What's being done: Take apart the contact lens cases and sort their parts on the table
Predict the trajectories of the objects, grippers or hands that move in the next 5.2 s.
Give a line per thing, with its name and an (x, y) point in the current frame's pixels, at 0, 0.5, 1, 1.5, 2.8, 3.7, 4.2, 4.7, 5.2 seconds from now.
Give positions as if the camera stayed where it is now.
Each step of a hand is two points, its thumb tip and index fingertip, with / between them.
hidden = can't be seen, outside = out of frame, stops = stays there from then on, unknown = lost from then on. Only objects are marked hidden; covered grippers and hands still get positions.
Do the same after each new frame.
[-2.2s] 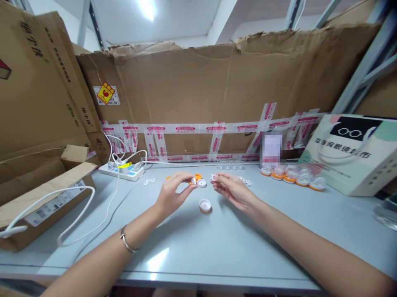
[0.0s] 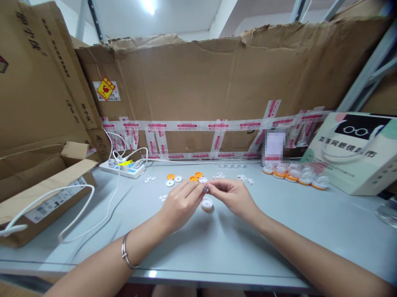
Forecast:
white lens holder stem: (206, 188) (206, 189) (205, 190) (203, 186) (199, 182) (223, 169) (243, 170) hidden hidden
small white basket lid: (207, 188) (207, 189) (207, 190) (206, 190) (223, 174) hidden hidden hidden hidden
left hand: (203, 193)/(209, 187) (202, 194)/(209, 189) (204, 193)/(208, 189) (204, 190)/(202, 181) (201, 188)/(202, 181) (202, 187)/(202, 183) (200, 186)/(203, 188) (212, 214)/(208, 197) (211, 219)/(208, 198)
right hand: (206, 187)/(200, 187) (205, 186)/(201, 187) (205, 186)/(203, 187) (205, 186)/(206, 189) (222, 173)/(225, 175) (224, 172)/(224, 170) (240, 173)/(243, 172) (206, 217)/(207, 203) (205, 220)/(210, 207)

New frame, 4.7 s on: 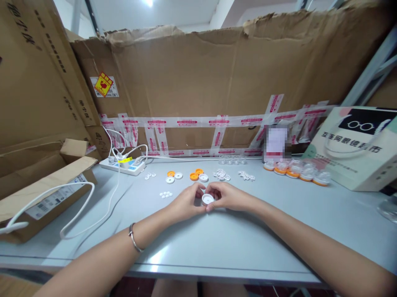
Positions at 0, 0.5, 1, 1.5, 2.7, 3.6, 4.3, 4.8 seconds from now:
white round cap insert: (208, 199) (207, 204) (209, 194) (202, 183) (198, 179) stops
tiny white gear: hidden hidden hidden hidden (204, 205) (203, 204) (166, 185) hidden
left hand: (212, 211)/(208, 194) (211, 215)/(208, 195) (208, 216)/(208, 198) (204, 220)/(208, 203) (203, 207)/(205, 208) (203, 205)/(200, 207) (158, 184)/(160, 188) (160, 187)/(165, 191)
right hand: (206, 213)/(207, 200) (205, 216)/(210, 204) (208, 201)/(208, 193) (203, 188)/(201, 179) (207, 218)/(205, 205) (207, 216)/(204, 205) stops

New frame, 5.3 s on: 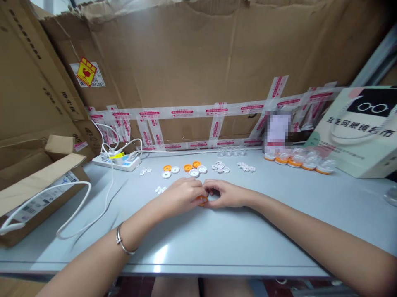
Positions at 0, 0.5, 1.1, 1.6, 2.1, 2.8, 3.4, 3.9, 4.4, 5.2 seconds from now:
tiny white gear: hidden (204, 200) (206, 200) (156, 182) (163, 182) (162, 184) (164, 186) hidden hidden hidden
left hand: (204, 201)/(205, 201) (203, 202)/(201, 203) (207, 201)/(202, 201) (150, 180)/(151, 185) (159, 182)/(158, 188) (161, 182)/(163, 186) (164, 183)/(166, 184) (202, 198)/(200, 199) stops

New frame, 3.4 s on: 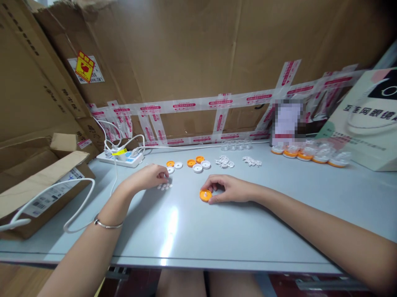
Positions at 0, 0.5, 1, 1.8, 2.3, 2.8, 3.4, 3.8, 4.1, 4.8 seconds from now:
orange round cap: (205, 195) (207, 196) (207, 195) (207, 195) (205, 194) (205, 194) (205, 194) (206, 195) (206, 195) (198, 188)
small white centre gear: hidden (206, 193) (207, 193) (206, 192) (203, 188) (152, 171) hidden hidden hidden hidden
left hand: (167, 179)/(169, 180) (205, 193)/(203, 195) (206, 194)/(204, 194) (206, 193)/(203, 194) (203, 188)/(204, 191) (152, 172)/(152, 173) (155, 171)/(156, 175) (204, 194)/(204, 196) (203, 194)/(203, 196) (198, 193)/(199, 180)
right hand: (209, 203)/(203, 194) (209, 203)/(205, 195) (210, 202)/(206, 195) (209, 201)/(205, 194) (209, 202)/(204, 193) (208, 202)/(203, 193) (209, 202)/(203, 193) (208, 203)/(204, 195) (208, 203)/(204, 194) (210, 205)/(203, 183)

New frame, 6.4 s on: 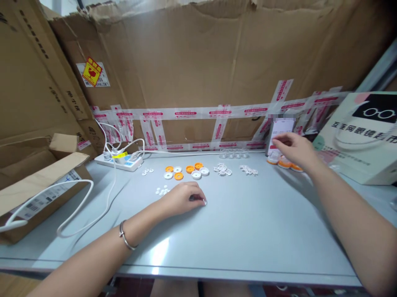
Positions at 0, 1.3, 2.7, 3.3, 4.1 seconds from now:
small white disc: (205, 202) (149, 171) hidden hidden hidden
orange and white lens case cap: (273, 160) (209, 212) (201, 200) stops
clear lens case cup: (274, 154) (210, 203) (200, 195) stops
white lens basket holder: hidden (210, 205) (200, 196) stops
left hand: (204, 203)/(205, 204) (147, 172)/(150, 173) (206, 212)/(195, 199) (204, 203)/(197, 196) (205, 205)/(196, 201)
right hand: (269, 144)/(269, 143) (211, 214)/(209, 206) (198, 205)/(206, 198) (198, 201)/(203, 192) (198, 198)/(207, 194)

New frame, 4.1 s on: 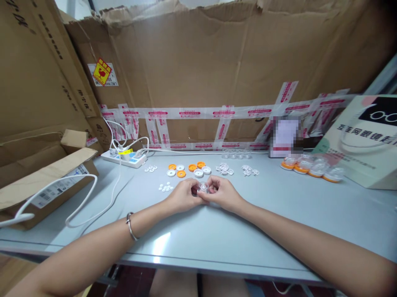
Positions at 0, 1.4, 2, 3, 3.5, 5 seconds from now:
clear lens case cup: (203, 188) (203, 188) (198, 191) (225, 155) (254, 155) (251, 155)
right hand: (199, 193)/(208, 190) (198, 193)/(204, 191) (202, 195)/(198, 196) (226, 157)/(235, 153) (252, 157)/(261, 155) (205, 192)/(202, 194)

